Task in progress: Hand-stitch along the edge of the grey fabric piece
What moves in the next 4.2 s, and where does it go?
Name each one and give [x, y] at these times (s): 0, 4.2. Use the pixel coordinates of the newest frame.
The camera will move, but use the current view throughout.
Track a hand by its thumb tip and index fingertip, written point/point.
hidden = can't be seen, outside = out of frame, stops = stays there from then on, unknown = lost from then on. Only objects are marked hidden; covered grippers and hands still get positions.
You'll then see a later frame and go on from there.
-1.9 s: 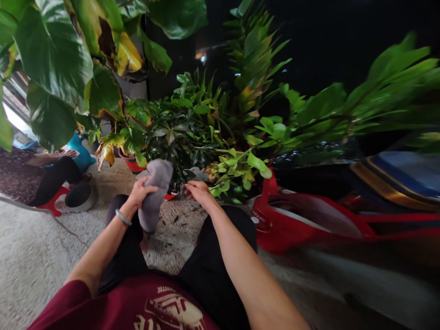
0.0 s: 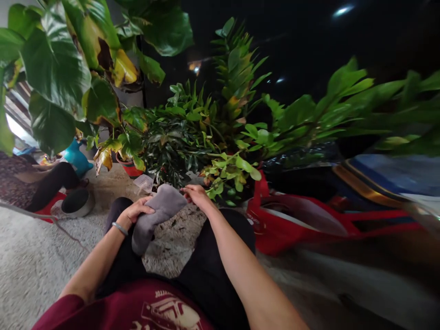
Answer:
grey bone-shaped fabric cushion: [158, 213] [157, 166]
left hand: [155, 210]/[158, 201] [151, 173]/[149, 171]
right hand: [181, 190]/[181, 193] [152, 160]/[154, 160]

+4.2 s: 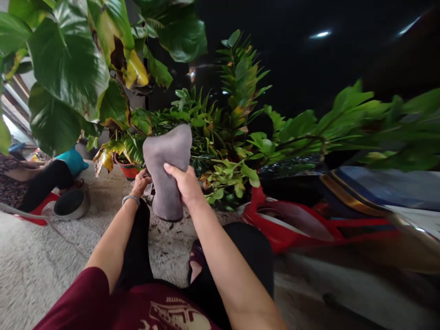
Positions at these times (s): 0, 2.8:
grey bone-shaped fabric cushion: [167, 171] [163, 215]
right hand: [163, 165]/[163, 164] [157, 201]/[158, 199]

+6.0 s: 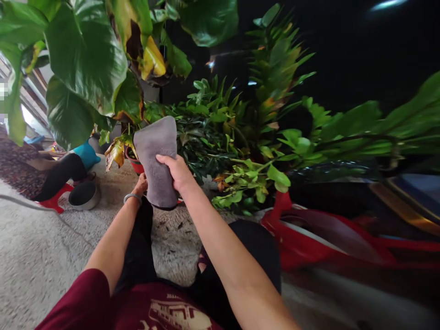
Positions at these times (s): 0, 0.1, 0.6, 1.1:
grey bone-shaped fabric cushion: [159, 161] [159, 169] [211, 173] [209, 193]
right hand: [157, 160]/[157, 158] [157, 164]/[158, 163] [217, 162]/[214, 162] [211, 183]/[214, 180]

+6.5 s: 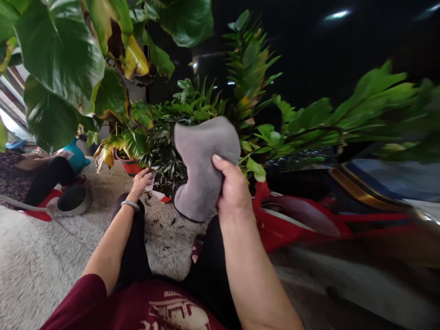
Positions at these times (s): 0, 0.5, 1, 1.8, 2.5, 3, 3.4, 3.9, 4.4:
grey bone-shaped fabric cushion: [203, 168] [196, 197] [175, 225] [151, 200] [166, 184] [165, 193] [168, 186] [153, 161] [129, 153]
left hand: [153, 174]/[151, 171] [164, 176]/[164, 176] [157, 179]/[155, 178] [153, 195]/[150, 187] [166, 185]/[165, 175] [164, 192]/[165, 184] [177, 178]/[174, 172] [153, 163]/[152, 158] [129, 155]/[129, 154]
right hand: [205, 160]/[202, 157] [201, 187]/[200, 185] [177, 212]/[180, 208] [187, 170]/[188, 173] [186, 171]/[189, 173] [180, 183]/[183, 184] [182, 187]/[186, 186] stops

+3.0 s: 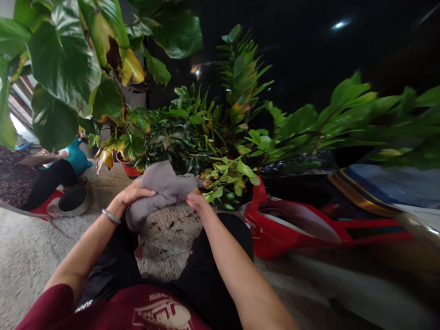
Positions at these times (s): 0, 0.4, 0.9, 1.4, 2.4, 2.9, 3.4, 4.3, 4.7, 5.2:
grey bone-shaped fabric cushion: [157, 192] [162, 186] [148, 162] [126, 154] [142, 208] [142, 192] [163, 159] [164, 191] [164, 198] [152, 182]
left hand: [157, 190]/[159, 184] [170, 178]/[168, 173] [148, 164]/[148, 160] [126, 156]/[126, 155] [144, 200]/[145, 199] [144, 185]/[145, 186] [157, 164]/[157, 160] [164, 193]/[165, 185] [167, 196]/[169, 192] [153, 180]/[153, 175]
right hand: [175, 185]/[178, 186] [177, 188]/[181, 187] [174, 188]/[177, 185] [174, 189]/[178, 186] [176, 187]/[178, 188] [177, 185]/[179, 188] [178, 186]/[180, 189] [175, 193]/[179, 194] [175, 194]/[178, 195] [175, 190]/[178, 191]

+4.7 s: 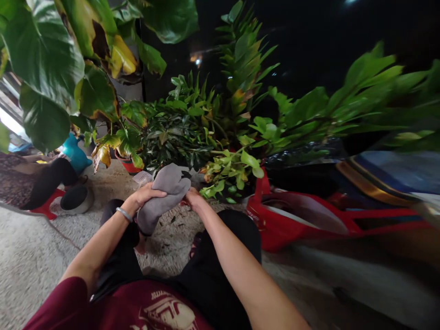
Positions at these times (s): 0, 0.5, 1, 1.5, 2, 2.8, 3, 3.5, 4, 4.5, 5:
grey bone-shaped fabric cushion: [163, 195] [150, 180] [127, 153] [129, 167] [132, 166] [137, 165] [138, 165] [164, 143] [165, 170] [159, 202] [166, 194]
left hand: [166, 193]/[168, 189] [151, 178]/[151, 172] [125, 157]/[125, 154] [128, 167]/[126, 162] unknown

